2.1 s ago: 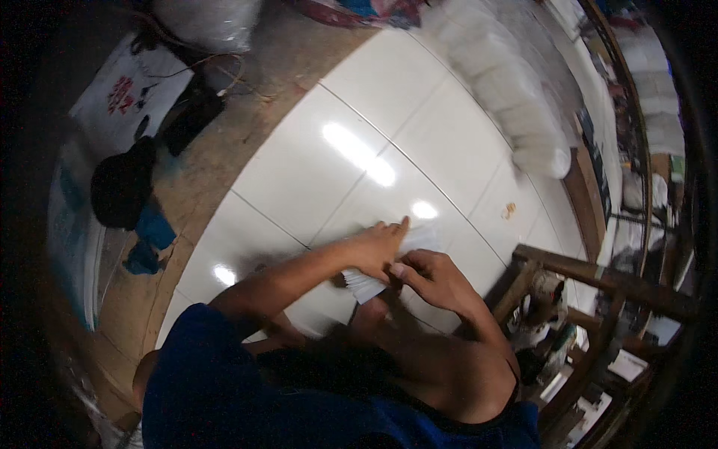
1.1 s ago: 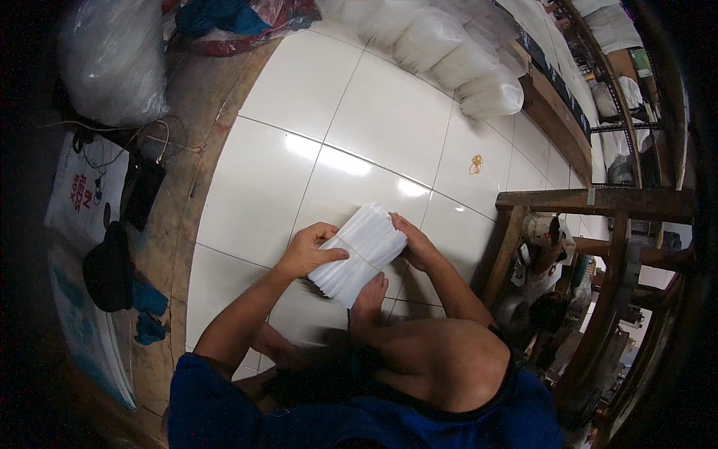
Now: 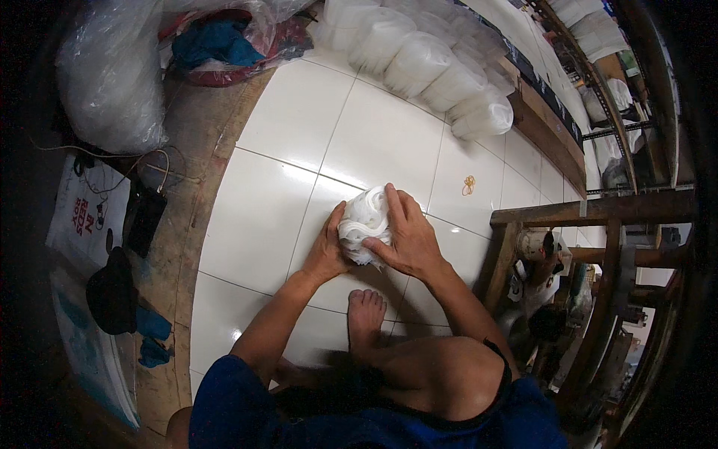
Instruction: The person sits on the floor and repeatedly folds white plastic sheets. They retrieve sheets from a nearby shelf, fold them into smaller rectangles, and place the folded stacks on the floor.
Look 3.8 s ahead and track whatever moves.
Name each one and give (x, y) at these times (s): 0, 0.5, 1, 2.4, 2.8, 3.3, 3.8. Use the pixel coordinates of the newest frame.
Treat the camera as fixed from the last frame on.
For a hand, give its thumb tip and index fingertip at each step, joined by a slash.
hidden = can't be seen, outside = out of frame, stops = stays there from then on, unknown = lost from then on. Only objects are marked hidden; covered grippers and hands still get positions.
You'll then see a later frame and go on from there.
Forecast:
banded bundle of white plastic sheets: (366, 224) (356, 232) (358, 237) (446, 111) hidden hidden hidden
left hand: (366, 256)/(342, 207) (357, 262)/(344, 217) (365, 261)/(345, 212) (260, 295)/(249, 272) unknown
right hand: (367, 242)/(392, 188) (327, 251)/(346, 183) (347, 238)/(364, 180) (415, 172)/(419, 170) (341, 80)/(346, 63) unknown

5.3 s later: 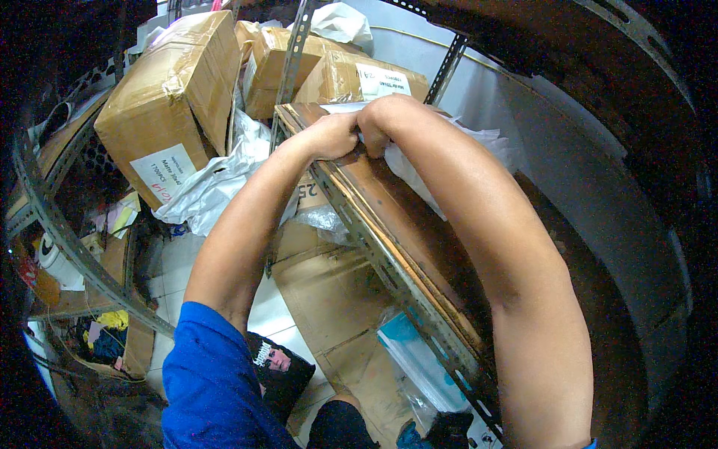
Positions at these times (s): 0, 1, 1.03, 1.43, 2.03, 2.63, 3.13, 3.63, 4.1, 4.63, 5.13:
stack of curved white plastic sheets: (413, 166) (554, 276) (569, 286) (628, 422) stops
left hand: (353, 136)/(367, 125) (557, 218)/(565, 192) (586, 233)/(596, 203) unknown
right hand: (383, 157)/(380, 144) (591, 285)/(595, 250) (610, 304)/(614, 263) unknown

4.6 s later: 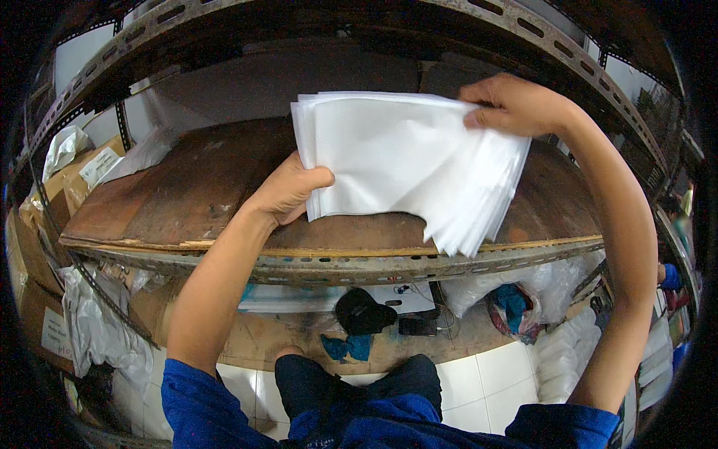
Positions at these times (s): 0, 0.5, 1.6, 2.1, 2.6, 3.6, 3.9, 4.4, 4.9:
stack of curved white plastic sheets: (413, 161) (411, 164) (421, 166) (431, 164) (435, 158) (422, 161) (424, 162) (429, 161) (429, 160)
left hand: (344, 174)/(347, 154) (359, 175)/(355, 161) (369, 173)/(357, 154) (373, 173)/(367, 168) (395, 170)/(377, 159) (380, 168)/(374, 150) stops
right hand: (472, 129)/(462, 104) (403, 125)/(396, 61) (446, 144)/(431, 94) (474, 140)/(456, 94) (454, 121)/(452, 84) (392, 117)/(397, 74) (408, 131)/(400, 73) (430, 99)/(451, 72) (406, 67)/(415, 73)

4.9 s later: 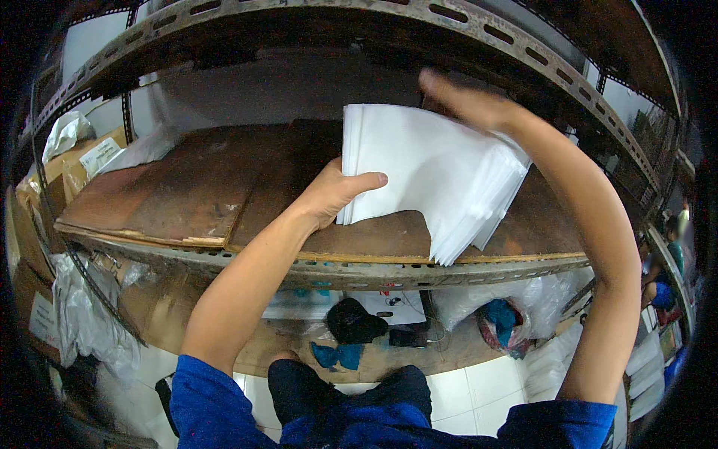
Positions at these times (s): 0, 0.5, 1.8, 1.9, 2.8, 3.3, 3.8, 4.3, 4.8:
stack of curved white plastic sheets: (432, 172) (429, 172) (345, 176) (350, 177) (441, 159) (456, 176) stops
left hand: (385, 177)/(381, 165) (388, 171)/(382, 162) (339, 58)/(334, 41) (350, 58)/(346, 40) (396, 156)/(387, 150) (416, 176)/(400, 167) (409, 177)/(400, 173) (400, 165)/(391, 167) (406, 169)/(399, 174)
right hand: (418, 82)/(423, 88) (382, 115)/(392, 82) (428, 268)/(454, 194) (425, 258)/(474, 144) (480, 118)/(474, 98) (455, 150)/(460, 96) (463, 153)/(468, 103) (518, 161)/(507, 147) (496, 136)/(491, 131)

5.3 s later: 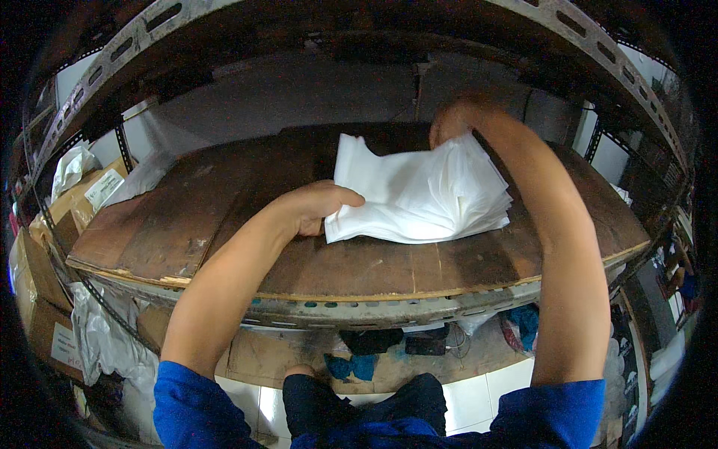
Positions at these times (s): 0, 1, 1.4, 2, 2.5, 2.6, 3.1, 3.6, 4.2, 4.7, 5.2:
stack of curved white plastic sheets: (417, 194) (418, 203) (387, 192) stops
stack of curved white plastic sheets: (140, 177) (140, 177) (140, 177) (148, 180) (156, 174) (156, 173) (149, 178) (152, 178) (142, 180) (146, 186) (153, 197)
left hand: (364, 202)/(362, 205) (317, 175)/(305, 191) (103, 221)/(104, 223) (116, 238)/(117, 245) (115, 237)/(117, 244) (115, 238)/(118, 245) (116, 243)/(118, 246) unknown
right hand: (434, 152)/(436, 149) (443, 203)/(438, 197) (181, 188)/(182, 174) (146, 193)/(144, 185) (153, 183)/(152, 176) (152, 183)/(152, 177) (144, 187)/(143, 179) (146, 189)/(147, 181) (141, 185)/(140, 181) (140, 184)/(130, 188) (147, 167)/(137, 154)

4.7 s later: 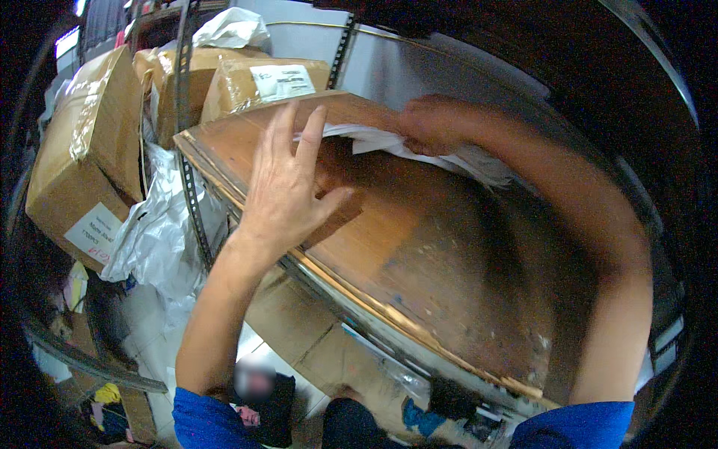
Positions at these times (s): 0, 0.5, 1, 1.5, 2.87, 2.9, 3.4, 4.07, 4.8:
stack of curved white plastic sheets: (415, 149) (542, 253) (601, 257) (596, 297) (598, 325) (598, 326) (612, 317) (613, 345) (618, 353)
left hand: (349, 182)/(326, 119) (567, 203)/(540, 165) (610, 221)/(578, 130) (580, 280)/(559, 228) (562, 317)/(543, 273) (564, 320)/(546, 275) (586, 317)/(575, 292) (604, 328)/(590, 297) (598, 332)/(585, 300)
right hand: (409, 140)/(381, 127) (584, 227)/(562, 174) (636, 240)/(631, 191) (629, 279)/(622, 239) (642, 315)/(643, 262) (638, 318)/(643, 260) (650, 291)/(658, 236) (642, 349)/(659, 285) (656, 332)/(663, 311)

